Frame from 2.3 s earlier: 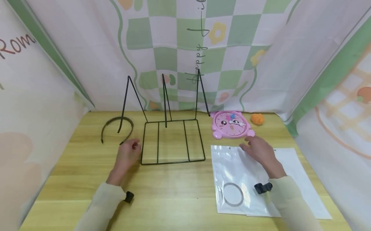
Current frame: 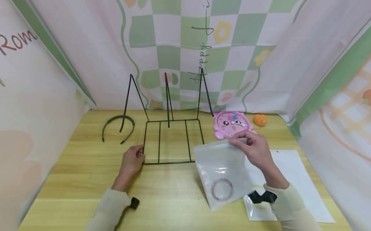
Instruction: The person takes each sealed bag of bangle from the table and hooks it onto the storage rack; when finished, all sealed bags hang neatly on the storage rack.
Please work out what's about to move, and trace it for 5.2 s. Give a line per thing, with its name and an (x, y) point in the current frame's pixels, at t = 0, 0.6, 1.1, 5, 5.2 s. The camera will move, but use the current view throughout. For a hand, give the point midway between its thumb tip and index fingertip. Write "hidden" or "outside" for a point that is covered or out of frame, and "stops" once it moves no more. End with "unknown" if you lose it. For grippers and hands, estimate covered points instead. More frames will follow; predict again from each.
sealed bag with pinkish-brown bangle: (224, 173) (199, 169) (182, 164) (125, 144) (124, 140)
right hand: (240, 141) (220, 145) (203, 145) (138, 128) (138, 128)

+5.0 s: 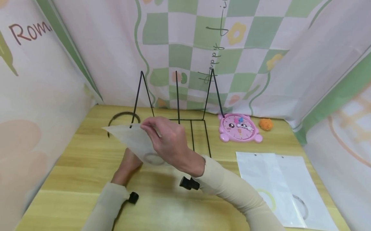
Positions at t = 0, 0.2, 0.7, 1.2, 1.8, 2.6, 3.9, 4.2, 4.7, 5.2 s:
sealed bag with pinkish-brown bangle: (136, 141) (136, 138) (136, 137) (146, 138) (148, 132) (149, 116) (149, 100) stops
right hand: (150, 126) (150, 126) (153, 124) (169, 137) (175, 130) (177, 113) (176, 101) (174, 101) (180, 104) (215, 125)

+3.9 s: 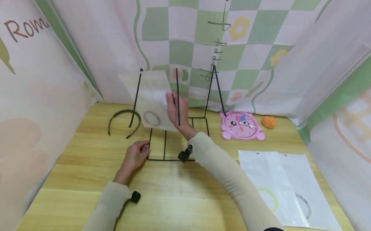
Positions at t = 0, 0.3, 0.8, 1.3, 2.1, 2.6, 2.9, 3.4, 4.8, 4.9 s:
sealed bag with yellow bangle: (267, 184) (267, 184) (267, 184) (267, 184) (267, 184) (267, 184) (267, 184) (267, 186) (248, 182) (246, 182)
right hand: (177, 99) (175, 99) (181, 102) (217, 123) (268, 141) (278, 157) (280, 164) (287, 162) (268, 157) (267, 156)

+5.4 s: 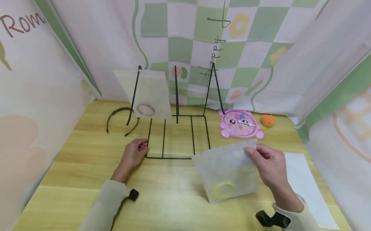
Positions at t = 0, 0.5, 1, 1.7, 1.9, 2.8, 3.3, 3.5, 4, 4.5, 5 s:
sealed bag with yellow bangle: (228, 171) (213, 158) (197, 152) (182, 141) (179, 142) (177, 138) (177, 131) (179, 129) (177, 119) (177, 113) (176, 106)
right hand: (254, 150) (245, 142) (228, 134) (215, 126) (212, 125) (209, 121) (208, 115) (208, 112) (207, 102) (206, 96) (204, 89)

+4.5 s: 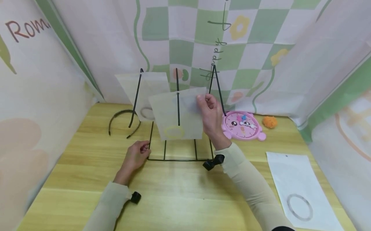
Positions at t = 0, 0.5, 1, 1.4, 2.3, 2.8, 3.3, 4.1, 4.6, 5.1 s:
sealed bag with yellow bangle: (179, 115) (178, 108) (178, 105) (178, 101) (178, 97) stops
sealed bag with gray-brown bangle: (299, 189) (299, 189) (299, 189) (299, 189) (299, 189) (299, 189) (299, 189) (299, 189) (299, 189) (292, 176)
right hand: (207, 98) (205, 91) (205, 87) (205, 83) (205, 80) (220, 91) (245, 116) (306, 133) (308, 156) (313, 157)

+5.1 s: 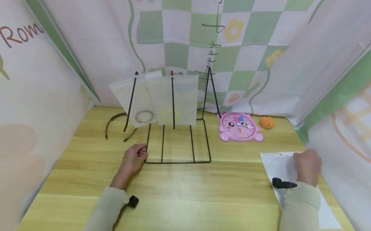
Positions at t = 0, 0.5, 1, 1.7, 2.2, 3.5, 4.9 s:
sealed bag with gray-brown bangle: (287, 176) (277, 172) (270, 168) (246, 154) (223, 139) (213, 131) (212, 106)
right hand: (310, 157) (302, 140) (293, 136) (274, 125) (257, 119) (250, 108) (244, 85)

